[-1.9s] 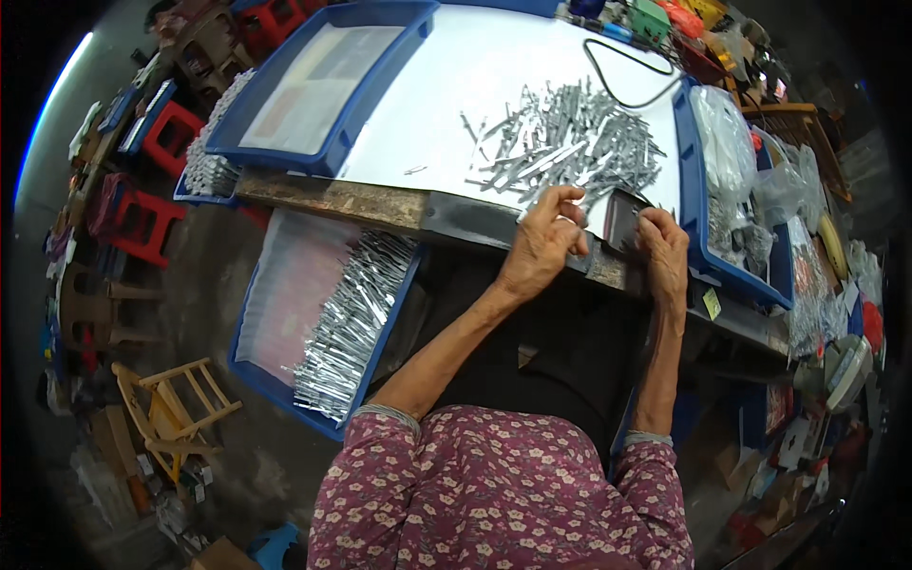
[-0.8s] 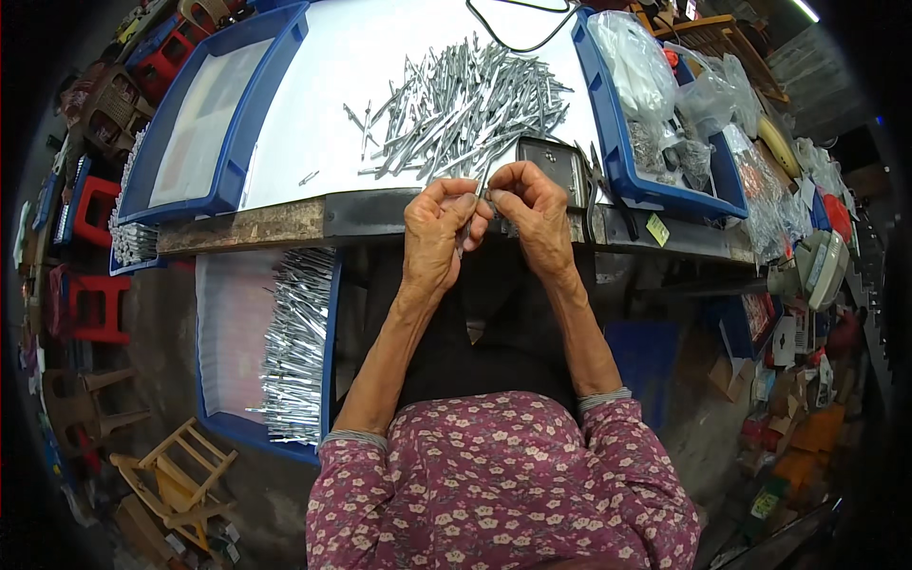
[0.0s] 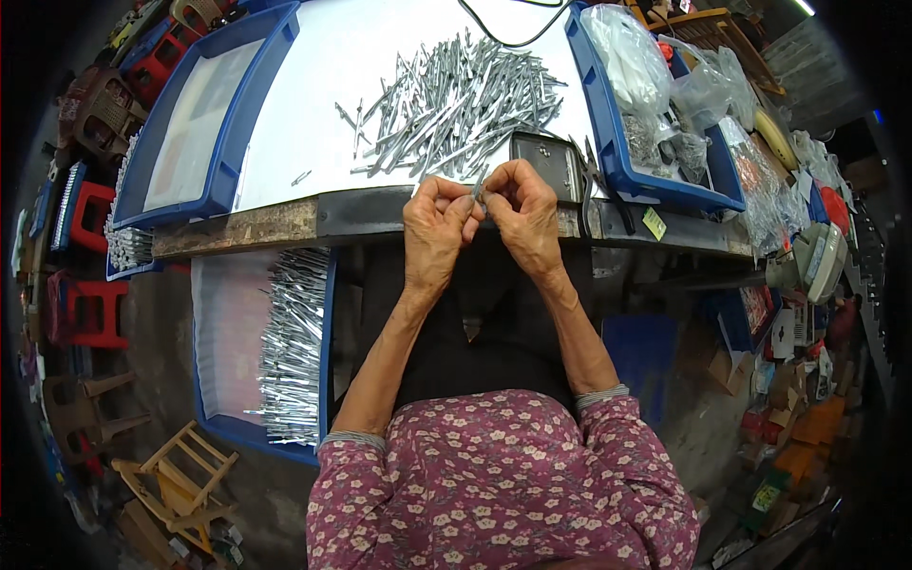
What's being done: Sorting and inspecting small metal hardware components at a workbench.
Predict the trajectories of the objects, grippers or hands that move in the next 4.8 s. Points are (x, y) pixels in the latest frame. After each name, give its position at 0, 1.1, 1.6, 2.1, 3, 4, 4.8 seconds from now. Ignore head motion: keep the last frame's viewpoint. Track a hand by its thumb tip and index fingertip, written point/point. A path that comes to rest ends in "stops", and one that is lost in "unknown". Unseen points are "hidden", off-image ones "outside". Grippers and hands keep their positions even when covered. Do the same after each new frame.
left hand: (473, 195)/(468, 194) (463, 194)/(464, 191) (466, 197)/(470, 188) (469, 198)/(475, 189) (469, 199)/(474, 193) (467, 197)/(470, 188) (455, 199)/(460, 194)
right hand: (487, 193)/(490, 190) (489, 179)/(492, 167) (497, 166)/(493, 165) (573, 164)/(569, 158) (547, 180)/(552, 176) (483, 192)/(488, 183) (472, 193)/(477, 167)

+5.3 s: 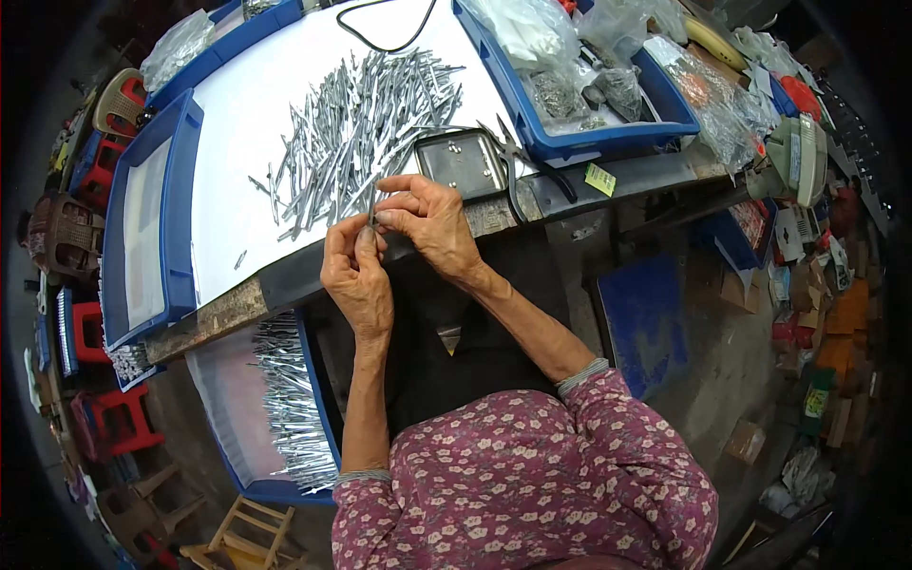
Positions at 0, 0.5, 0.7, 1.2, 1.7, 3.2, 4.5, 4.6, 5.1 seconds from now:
slim silver metal rod: (370, 215) (363, 215) (361, 216) (369, 206) (369, 208) (379, 203) stops
small dark metal tray: (459, 165) (459, 165) (459, 165) (459, 165) (459, 165) (460, 176) (459, 168) (460, 170) (464, 189)
left hand: (366, 230)/(370, 220) (358, 226)/(362, 219) (356, 226)/(361, 216) (363, 220)/(365, 212) (360, 216)/(363, 210) (377, 213)/(380, 205) (383, 217)/(388, 209) (382, 217)/(387, 208) (379, 212)/(381, 203)
right hand: (383, 214)/(380, 190) (372, 208)/(369, 197) (373, 206)/(369, 196) (369, 199)/(371, 189) (385, 207)/(382, 178) (440, 146)/(439, 139) (430, 149)/(430, 145) (429, 151)/(429, 144) (423, 136)/(432, 137)

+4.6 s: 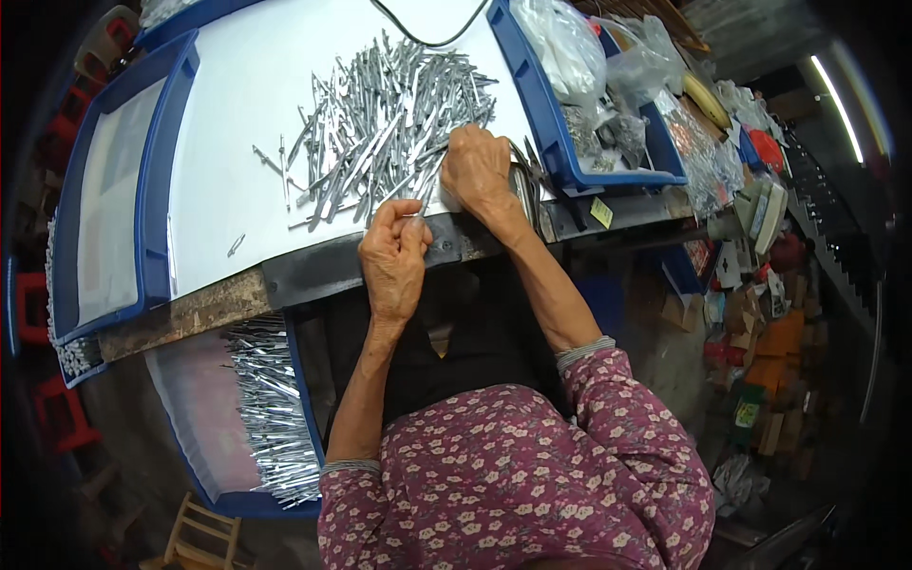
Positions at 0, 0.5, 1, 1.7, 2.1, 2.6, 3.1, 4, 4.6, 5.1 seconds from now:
slim silver metal rod: (423, 207) (424, 206) (418, 205) (430, 201) (437, 197) (428, 188) (408, 189) (395, 192) (408, 202) (403, 195)
small dark metal tray: (482, 182) (485, 203) (496, 197) stops
left hand: (419, 220)/(424, 212) (417, 215)/(417, 205) (413, 208)/(411, 199) (422, 205)/(422, 196) (428, 206)/(429, 196) (417, 198)/(422, 190) (399, 195)/(402, 187) (389, 201)/(391, 193) (395, 207)/(400, 200) (391, 197)/(393, 190)
right hand: (455, 158)/(456, 151) (456, 142)/(463, 145) (433, 195)/(436, 191) (438, 200)/(440, 192) (444, 200)/(450, 185) (437, 184)/(442, 161) (418, 180)/(419, 164) (406, 187)/(408, 160) (415, 190)/(414, 172) (409, 179)/(404, 174)

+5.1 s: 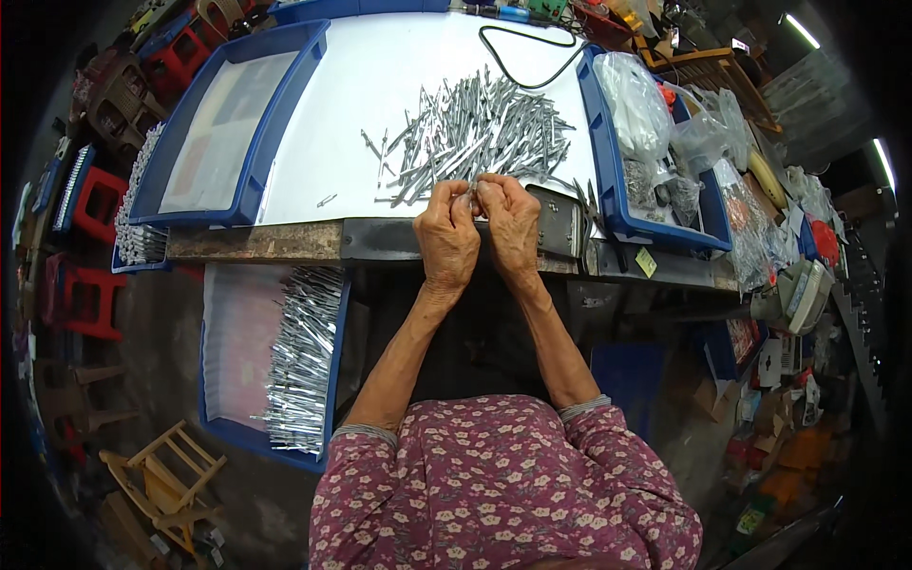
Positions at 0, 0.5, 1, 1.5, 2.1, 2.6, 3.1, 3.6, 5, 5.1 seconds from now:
slim silver metal rod: (473, 194) (486, 186) (471, 180) (460, 181) (451, 185) (452, 186) (438, 201) stops
slim silver metal rod: (266, 195) (266, 195) (266, 195) (266, 195) (266, 195) (266, 195) hidden hidden (317, 174) (341, 175)
left hand: (463, 195)/(467, 190) (477, 189)/(482, 186) (468, 189)/(470, 183) (458, 191)/(459, 183) (450, 189)/(454, 186) (452, 189)/(454, 191) (419, 165)/(422, 151) (297, 200)/(292, 180) (309, 187)/(317, 166) (331, 191)/(344, 173)
right hand: (481, 184)/(479, 181) (491, 179)/(492, 175) (489, 171)/(482, 169) (473, 168)/(471, 161) (460, 178)/(468, 159) (467, 168)/(470, 149) (459, 193)/(460, 172) (455, 213)/(451, 196) (572, 224)/(572, 218) (566, 220)/(567, 215)

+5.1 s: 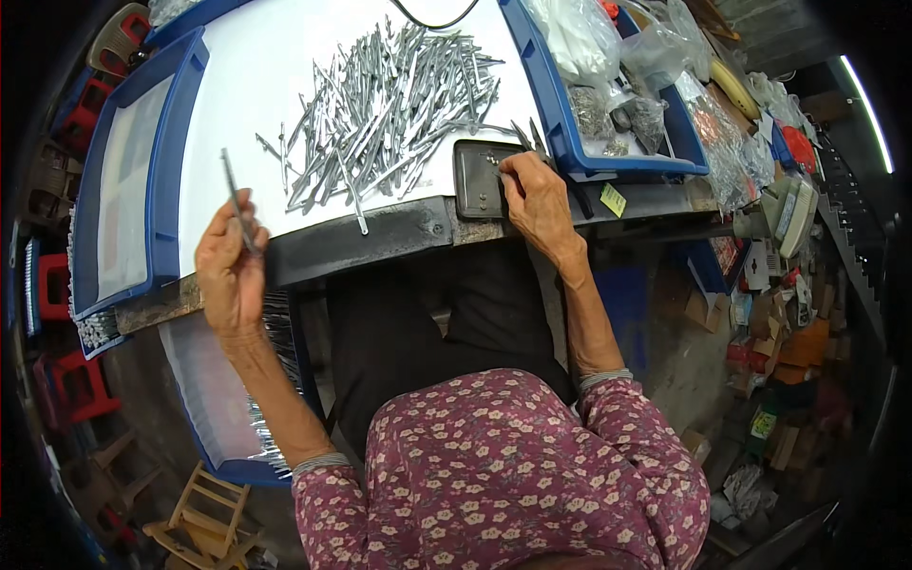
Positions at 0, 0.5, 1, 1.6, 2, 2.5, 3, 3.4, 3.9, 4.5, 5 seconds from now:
slim silver metal rod: (238, 202) (353, 214) (421, 206) (456, 185) (464, 196) (468, 195) (473, 193) (477, 192) (473, 192) (465, 188) (456, 192)
left hand: (232, 225)/(243, 196) (346, 221)/(365, 215) (411, 207)/(425, 206) (448, 187)/(453, 190) (458, 189)/(466, 192) (461, 191)/(465, 193) (465, 194)/(467, 199) (473, 200)/(470, 205) (467, 196)/(464, 197) (455, 193)/(454, 198) (448, 197)/(449, 202)
right hand: (510, 173)/(510, 166) (496, 174)/(501, 164) (503, 164)/(507, 162) (497, 170)/(488, 170) (482, 184)/(478, 178) (481, 185)/(479, 172) (486, 187)/(486, 178) (486, 188)/(490, 180) (493, 187)/(493, 167) (499, 185)/(493, 162) (484, 191)/(491, 185)

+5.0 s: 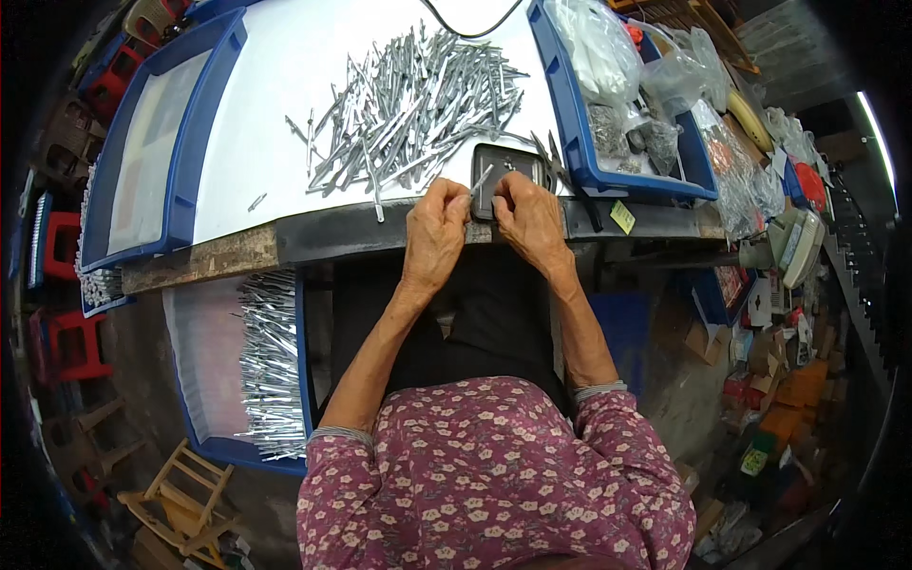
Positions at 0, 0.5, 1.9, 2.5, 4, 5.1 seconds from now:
slim silver metal rod: (473, 191) (469, 190) (468, 183) (471, 184) (476, 172) (469, 179)
left hand: (464, 196)/(465, 202) (463, 198)/(466, 191) (466, 187)/(467, 181) (466, 191)/(467, 183) (469, 182)/(475, 178) (461, 187)/(465, 184)
right hand: (499, 195)/(506, 191) (498, 180)/(507, 180) (482, 185)/(482, 177) (481, 185)/(485, 177) (488, 164)/(483, 151) (485, 154)/(476, 169)

